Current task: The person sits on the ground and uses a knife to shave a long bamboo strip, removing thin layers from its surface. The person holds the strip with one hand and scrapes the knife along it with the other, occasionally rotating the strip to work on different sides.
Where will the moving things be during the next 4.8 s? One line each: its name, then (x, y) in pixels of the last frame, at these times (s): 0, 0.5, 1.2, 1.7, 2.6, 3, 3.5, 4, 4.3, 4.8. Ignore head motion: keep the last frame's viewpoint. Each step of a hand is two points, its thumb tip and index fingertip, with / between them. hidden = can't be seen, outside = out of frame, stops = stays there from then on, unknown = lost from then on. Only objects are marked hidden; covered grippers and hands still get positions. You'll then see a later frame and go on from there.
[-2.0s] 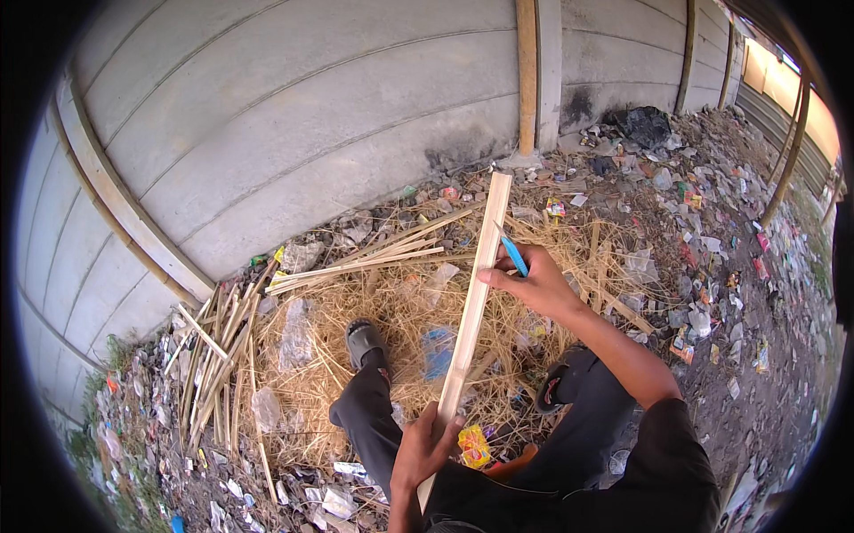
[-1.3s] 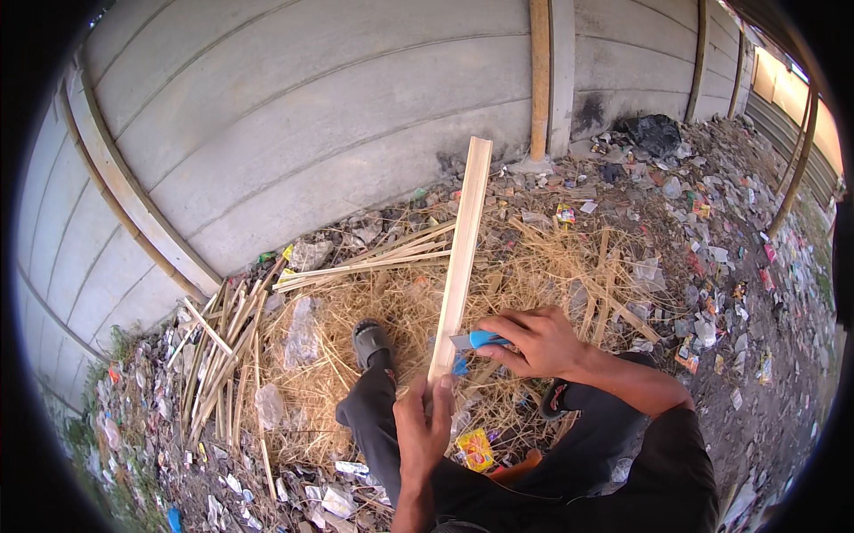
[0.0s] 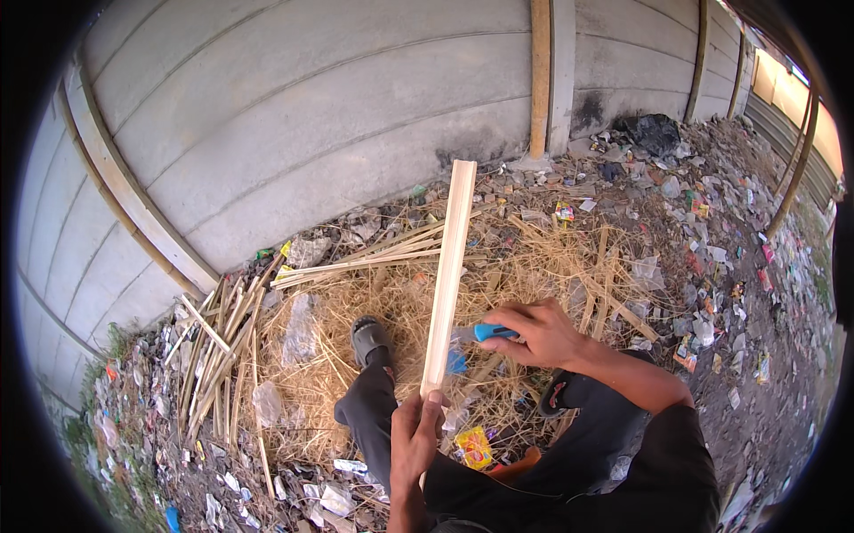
long pale bamboo strip: (446, 293) (459, 285) (450, 310) (434, 348) (455, 281) (453, 288) (445, 334) (446, 293) (446, 300) (472, 368)
blue utility knife: (488, 332) (472, 345) (482, 299) (478, 315) (468, 350) (470, 337) (529, 258) (464, 358) (465, 345) (568, 234)
left hand: (434, 392)/(446, 406) (445, 386)/(436, 409) (437, 403)/(434, 417) (419, 433)/(425, 447) (439, 386)/(439, 394) (438, 389)/(440, 399) (424, 423)/(426, 437) (435, 396)/(433, 410) (437, 398)/(433, 410) (439, 449)/(439, 458)
right hand: (485, 343)/(489, 319) (470, 359)/(477, 336) (480, 305)/(486, 285) (550, 257)/(562, 257) (465, 364)/(475, 339) (468, 349)/(477, 328) (518, 265)/(525, 257) (463, 374)/(469, 348) (467, 353)/(476, 331) (555, 235)/(565, 235)

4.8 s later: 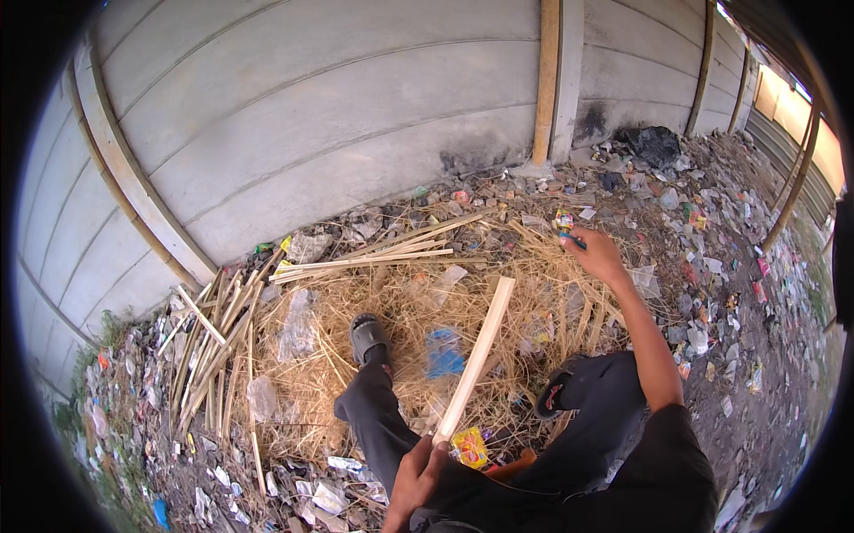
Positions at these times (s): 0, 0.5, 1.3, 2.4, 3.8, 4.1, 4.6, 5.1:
long pale bamboo strip: (475, 365) (495, 317) (465, 266) (483, 309) (494, 301) (485, 283) (483, 274) (472, 279)
blue utility knife: (571, 239) (545, 273) (491, 336) (562, 214) (551, 266) (525, 288) (493, 346) (485, 340)
left hand: (441, 445)/(440, 455) (456, 404)/(461, 429) (454, 376)/(458, 375) (451, 397)/(454, 422) (460, 405)/(463, 401) (454, 401)/(456, 404) (461, 391)/(447, 410) (459, 387)/(439, 413)
right hand: (558, 238)/(567, 240) (523, 270)/(501, 264) (483, 353)/(488, 329) (544, 217)/(550, 213) (517, 273)/(509, 271) (513, 302)/(513, 285) (488, 362)/(497, 335) (482, 354)/(492, 329)

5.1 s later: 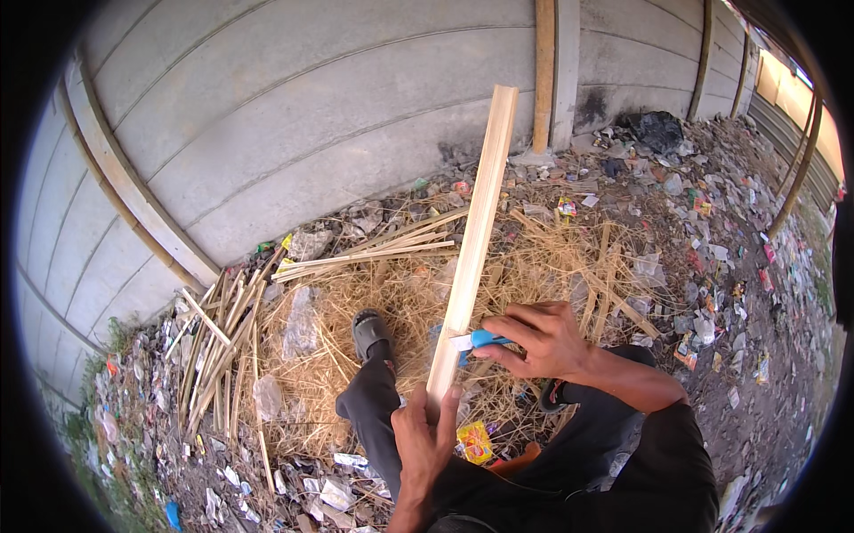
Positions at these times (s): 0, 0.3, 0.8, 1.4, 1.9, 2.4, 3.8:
long pale bamboo strip: (467, 276) (466, 279) (449, 286) (456, 277) (464, 293) (458, 277) (451, 293)
blue utility knife: (480, 340) (483, 335) (507, 297) (469, 356) (517, 291) (467, 363) (536, 258)
left hand: (456, 387)/(436, 413) (454, 391)/(436, 414) (436, 403)/(421, 428) (450, 390)/(431, 415) (452, 405)/(433, 429) (456, 388)/(439, 409) (441, 402)/(427, 426)
right hand: (478, 354)/(488, 328) (486, 327)/(495, 308) (501, 315)/(504, 287) (469, 370)/(476, 346) (506, 304)/(516, 285) (466, 377)/(475, 353) (520, 267)/(525, 255)

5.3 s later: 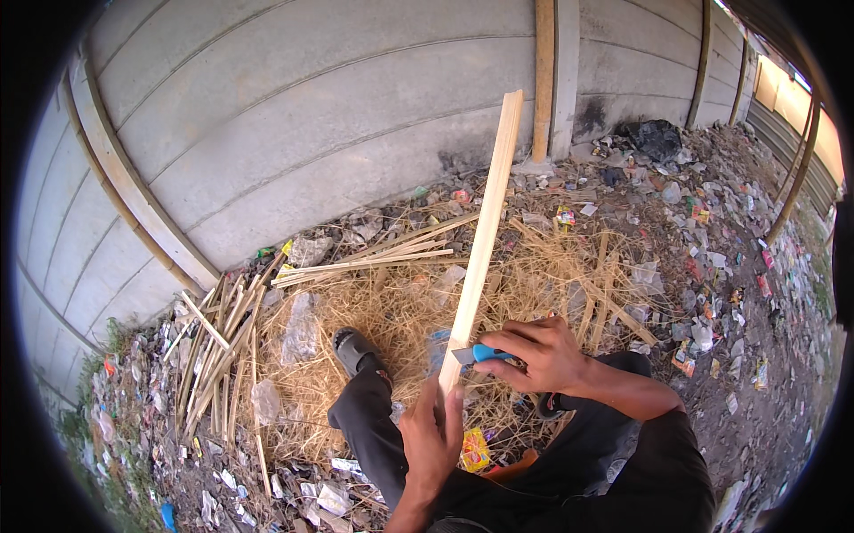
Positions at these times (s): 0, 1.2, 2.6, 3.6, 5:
long pale bamboo strip: (476, 270) (457, 309) (469, 288) (502, 311) (490, 343)
blue utility knife: (483, 353) (530, 283) (482, 343) (499, 375) (571, 238)
left hand: (456, 388)/(442, 375) (438, 411)/(427, 407) (451, 398)/(436, 400) (470, 414)/(447, 397) (453, 444)/(438, 437)
right hand: (480, 370)/(484, 342) (515, 291)/(518, 281) (477, 357)/(484, 333) (491, 388)/(500, 363) (558, 242)/(567, 230)

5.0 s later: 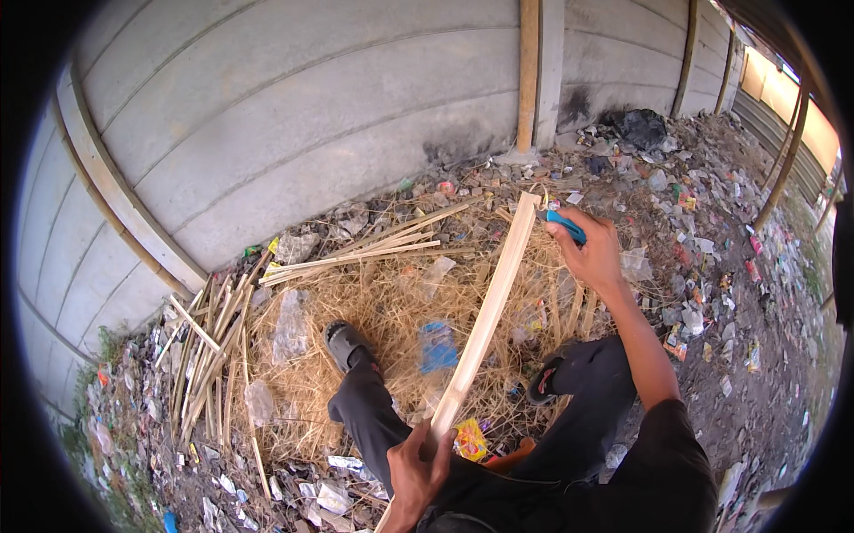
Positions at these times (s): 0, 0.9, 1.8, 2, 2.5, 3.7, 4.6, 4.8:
long pale bamboo strip: (484, 330) (480, 288) (497, 335) (455, 306) (478, 295) (498, 328) (497, 340) (451, 354)
blue utility knife: (562, 223) (485, 362) (574, 243) (552, 283) (483, 367) (568, 246) (578, 195) (597, 206)
left hand: (452, 434)/(437, 427) (453, 405)/(462, 397) (456, 438)/(447, 444) (440, 415)/(430, 425) (460, 411)/(441, 418) (467, 427)/(448, 422) (463, 424)/(456, 420) (430, 435)/(431, 443)
right hand: (549, 227)/(557, 215) (483, 378)/(487, 351) (560, 245)/(566, 243) (536, 291)/(542, 280) (478, 382)/(485, 357) (552, 253)/(561, 239) (571, 197)/(575, 194) (581, 207)/(586, 209)

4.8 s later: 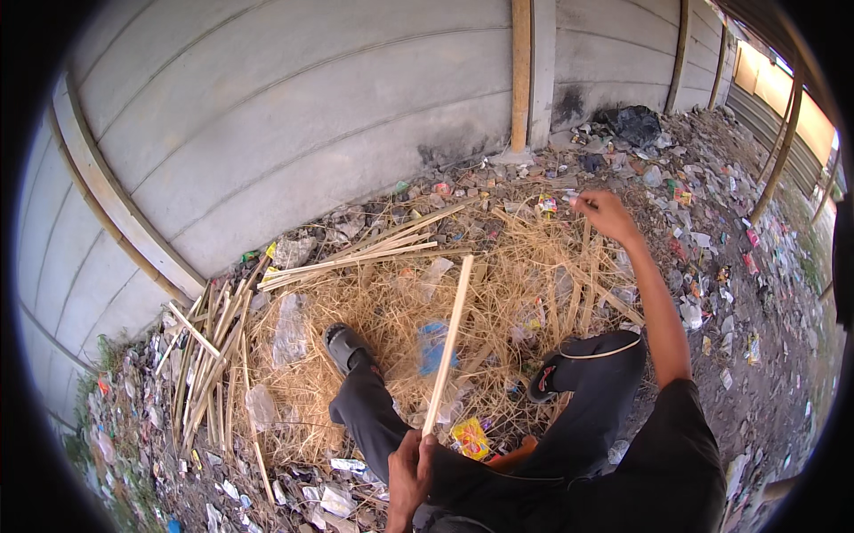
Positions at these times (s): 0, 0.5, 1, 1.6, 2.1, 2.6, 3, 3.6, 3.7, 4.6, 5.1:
long pale bamboo strip: (447, 354) (440, 290) (453, 281) (457, 286) (451, 292) (459, 322) (470, 299) (473, 303) (480, 315) (470, 303) (467, 305)
blue utility knife: (587, 204) (485, 330) (459, 374) (463, 352) (455, 356) (562, 224) (481, 363) (485, 345) (514, 296) (472, 374) (474, 361)
left hand: (430, 436)/(431, 443) (426, 395)/(442, 401) (444, 388)/(441, 389) (439, 390)/(438, 395) (435, 396)/(432, 399) (439, 409)/(436, 420) (452, 400)/(447, 400) (456, 403)/(442, 406) (456, 412)/(444, 415) (448, 402)/(452, 413) (445, 403)/(447, 412)
right hand: (571, 205)/(577, 207) (480, 344)/(486, 321) (458, 391)/(461, 365) (460, 366)/(467, 342) (458, 359)/(467, 338) (548, 226)/(553, 227) (475, 380)/(483, 354) (484, 351)/(493, 330) (502, 309)/(511, 291) (469, 388)/(475, 364) (470, 374)/(477, 350)

